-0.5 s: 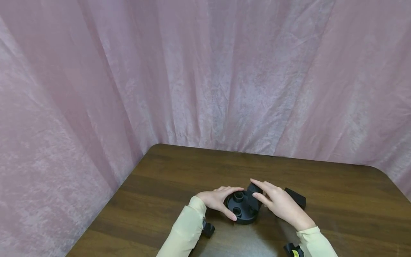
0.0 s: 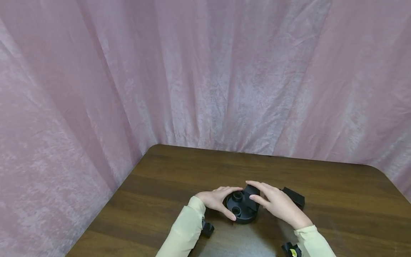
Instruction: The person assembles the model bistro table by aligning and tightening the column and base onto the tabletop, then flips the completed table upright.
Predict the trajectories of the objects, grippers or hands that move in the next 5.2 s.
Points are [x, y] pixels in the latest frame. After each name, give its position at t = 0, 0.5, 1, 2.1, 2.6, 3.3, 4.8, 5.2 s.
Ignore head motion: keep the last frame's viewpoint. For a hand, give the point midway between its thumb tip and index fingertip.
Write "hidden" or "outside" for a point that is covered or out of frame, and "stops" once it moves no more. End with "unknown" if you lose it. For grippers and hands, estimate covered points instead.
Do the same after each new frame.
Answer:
right hand: [246, 189] [251, 185] [253, 185] [257, 196] [258, 198] [254, 194] [250, 190] [253, 188]

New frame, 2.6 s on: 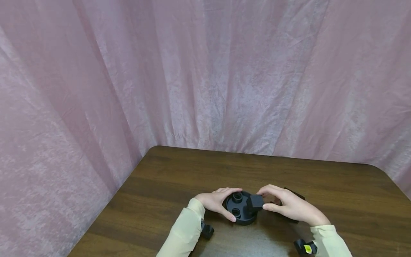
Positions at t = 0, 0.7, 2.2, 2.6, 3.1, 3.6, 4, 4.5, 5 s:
right hand: [257, 199] [253, 195] [250, 190] [252, 189] [253, 191] [258, 195] [255, 196] stops

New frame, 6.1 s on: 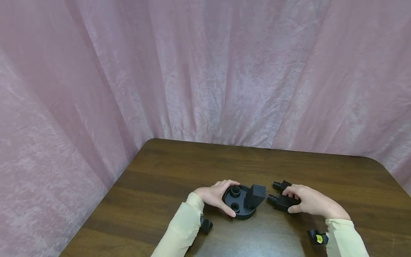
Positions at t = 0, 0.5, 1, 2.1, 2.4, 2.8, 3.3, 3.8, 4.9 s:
black threaded square leg: [256, 196] [255, 196] [255, 197] [254, 189] [253, 188] [252, 187] [248, 183] stops
black threaded square leg: [284, 203] [283, 202] [283, 197] [287, 199] [288, 200] [287, 201] [274, 202] [263, 201] [255, 197]
right hand: [282, 203] [280, 200] [280, 193] [282, 194] [282, 194] [280, 195] [268, 197] [258, 199] [251, 193]

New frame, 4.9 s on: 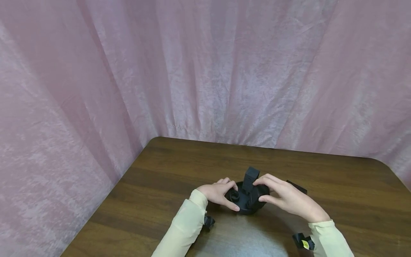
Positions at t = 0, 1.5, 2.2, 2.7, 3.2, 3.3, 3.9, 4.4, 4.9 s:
black threaded square leg: [258, 196] [256, 196] [258, 198] [258, 200] [253, 199] [253, 199] [251, 198] stops

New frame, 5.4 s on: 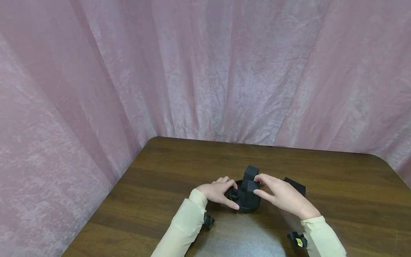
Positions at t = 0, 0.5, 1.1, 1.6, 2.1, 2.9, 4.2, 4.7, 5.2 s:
round black three-socket disc: [244, 197] [244, 197] [245, 198] [245, 197] [244, 197] [245, 198] [246, 198] [249, 197] [253, 200]
black threaded square leg: [252, 193] [254, 195] [256, 195] [256, 197] [255, 199] [254, 200] [256, 197] [262, 194] [268, 196]
right hand: [251, 186] [250, 186] [255, 189] [253, 194] [252, 196] [249, 198] [276, 182] [293, 191] [289, 186]

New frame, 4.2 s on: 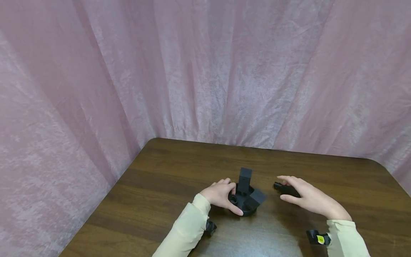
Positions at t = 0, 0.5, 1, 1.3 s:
black threaded square leg: [255, 200] [261, 197] [267, 199] [267, 198]
black threaded square leg: [289, 191] [292, 192] [289, 189] [289, 177]
right hand: [275, 186] [292, 194] [288, 190] [289, 177]

